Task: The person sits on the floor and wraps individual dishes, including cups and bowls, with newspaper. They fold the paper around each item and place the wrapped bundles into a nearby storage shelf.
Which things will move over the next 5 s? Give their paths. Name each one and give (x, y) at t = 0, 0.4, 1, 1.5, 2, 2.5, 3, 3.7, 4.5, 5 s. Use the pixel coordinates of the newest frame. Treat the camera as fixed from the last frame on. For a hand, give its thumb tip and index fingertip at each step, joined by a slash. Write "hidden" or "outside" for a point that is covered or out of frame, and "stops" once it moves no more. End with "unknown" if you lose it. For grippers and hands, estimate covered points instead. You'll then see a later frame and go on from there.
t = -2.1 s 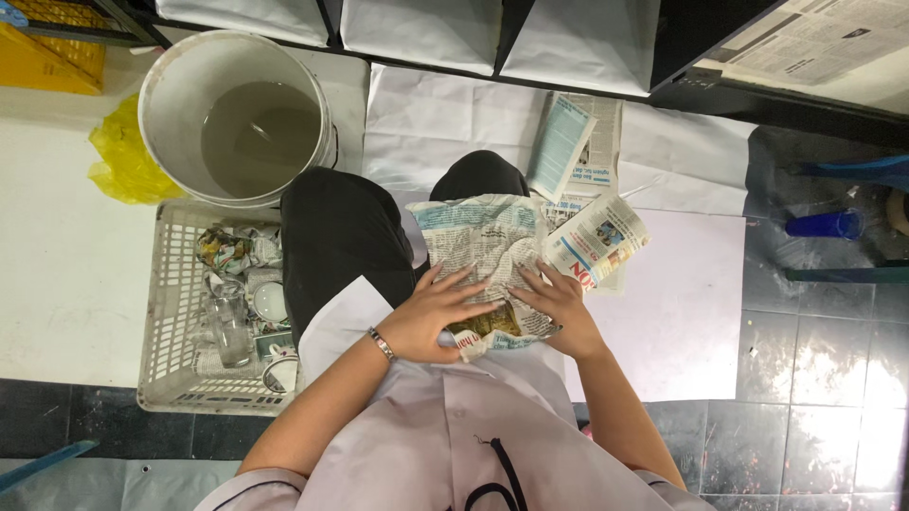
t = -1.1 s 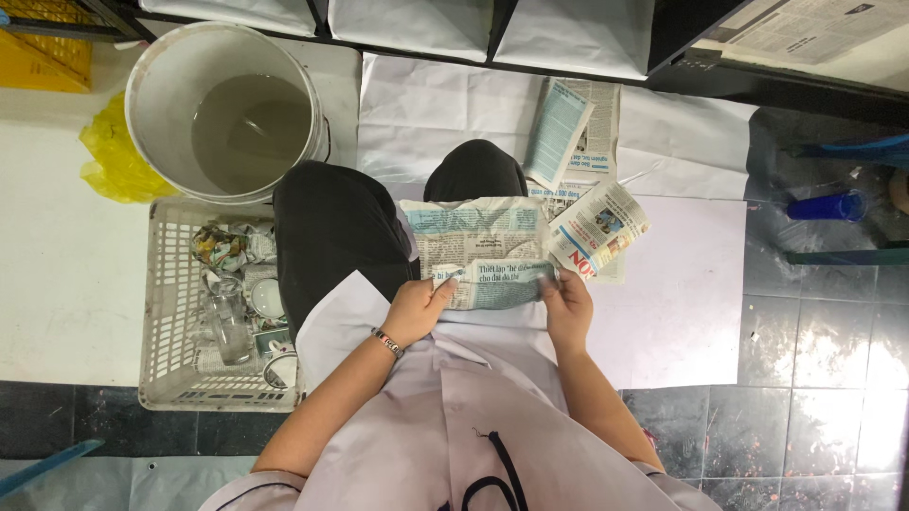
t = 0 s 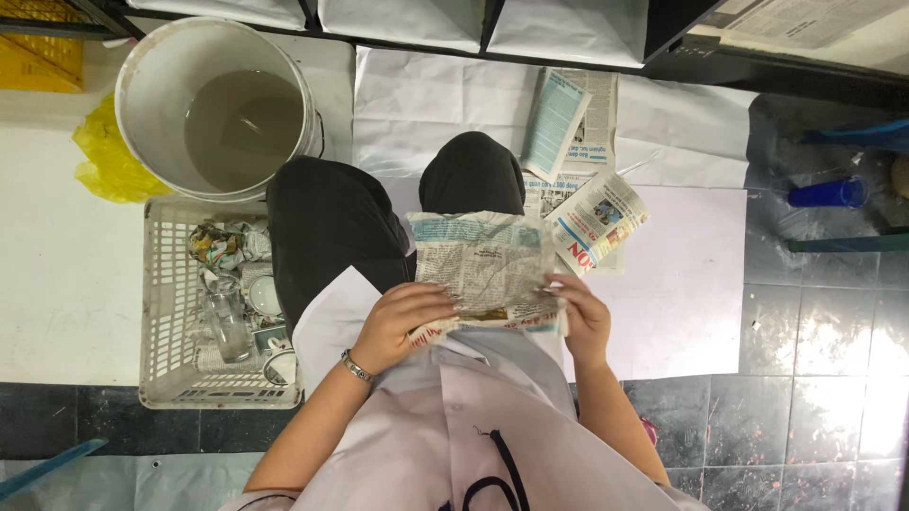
crumpled newspaper sheet with blue print: (483, 273) (470, 287) (471, 253) (462, 250) (453, 258) (460, 282) (451, 271) (457, 268) (462, 241) (459, 238)
left hand: (444, 327)/(452, 309) (442, 335)/(446, 316) (441, 328)/(452, 312) (405, 288)/(414, 280) (384, 273)/(395, 265) (424, 347)/(449, 335) (429, 342)/(436, 320) (403, 256)/(408, 265) (420, 221)/(396, 184) (411, 247)/(391, 201)
right hand: (550, 302)/(546, 293) (529, 320)/(531, 277) (544, 285)/(527, 249) (533, 274)/(525, 260) (541, 259)/(536, 253) (539, 285)/(525, 270) (527, 315)/(526, 297) (527, 251)/(522, 263) (522, 226)/(525, 227) (525, 219)/(527, 220)

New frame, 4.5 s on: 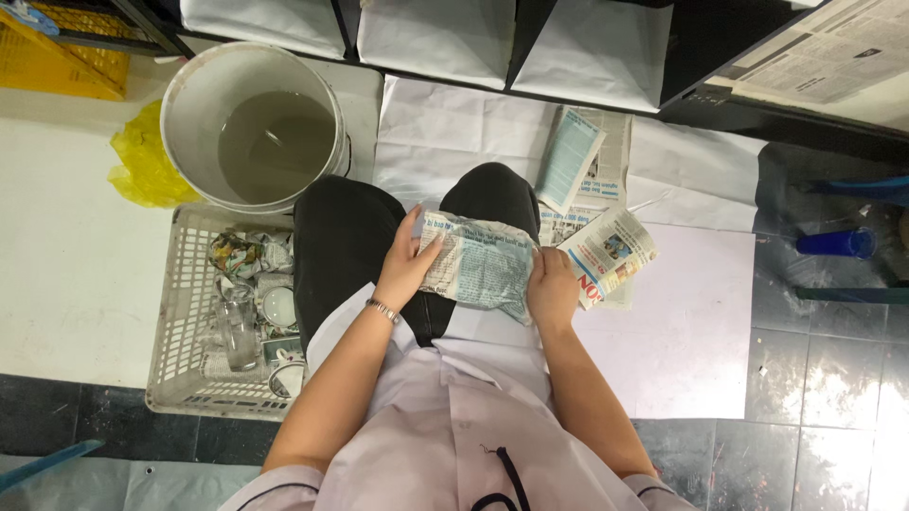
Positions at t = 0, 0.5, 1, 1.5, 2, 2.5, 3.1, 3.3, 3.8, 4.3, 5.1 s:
crumpled newspaper sheet with blue print: (479, 264) (477, 260) (475, 257) (474, 256) (481, 261) (503, 260) (488, 283) (485, 279) (480, 264) (484, 264) (488, 254)
left hand: (440, 243)/(418, 205) (429, 267)/(412, 222) (499, 289)/(498, 247) (497, 293)/(481, 243) (486, 308)/(447, 235) (499, 334)/(508, 268) (454, 322)/(492, 314) (463, 323)/(484, 312) (454, 264)/(448, 263) (475, 274)/(486, 252) (487, 280)/(478, 237)
right hand: (538, 253)/(541, 255) (541, 246)/(543, 247) (535, 249)/(541, 252) (499, 269)/(507, 238) (500, 266)/(517, 234) (545, 277)/(571, 263) (538, 321)/(532, 292) (523, 319)/(509, 304) (512, 270)/(518, 268) (516, 263)/(535, 227) (496, 257)/(519, 222)

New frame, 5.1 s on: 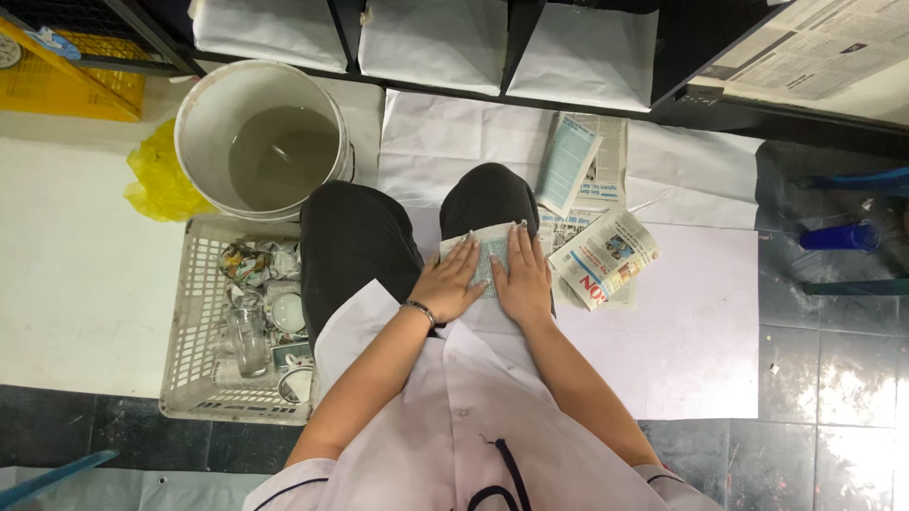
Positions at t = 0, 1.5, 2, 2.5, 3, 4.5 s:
crumpled newspaper sheet with blue print: (484, 258) outside outside outside outside hidden
left hand: (485, 286)/(476, 244) (410, 292)/(410, 275) (430, 309)/(433, 296) (422, 306)/(425, 294) (396, 289)/(399, 279) (291, 306)/(279, 308)
right hand: (493, 263)/(515, 228) (500, 12)/(518, 0) outside outside (413, 0)/outside (311, 323)/(302, 321)

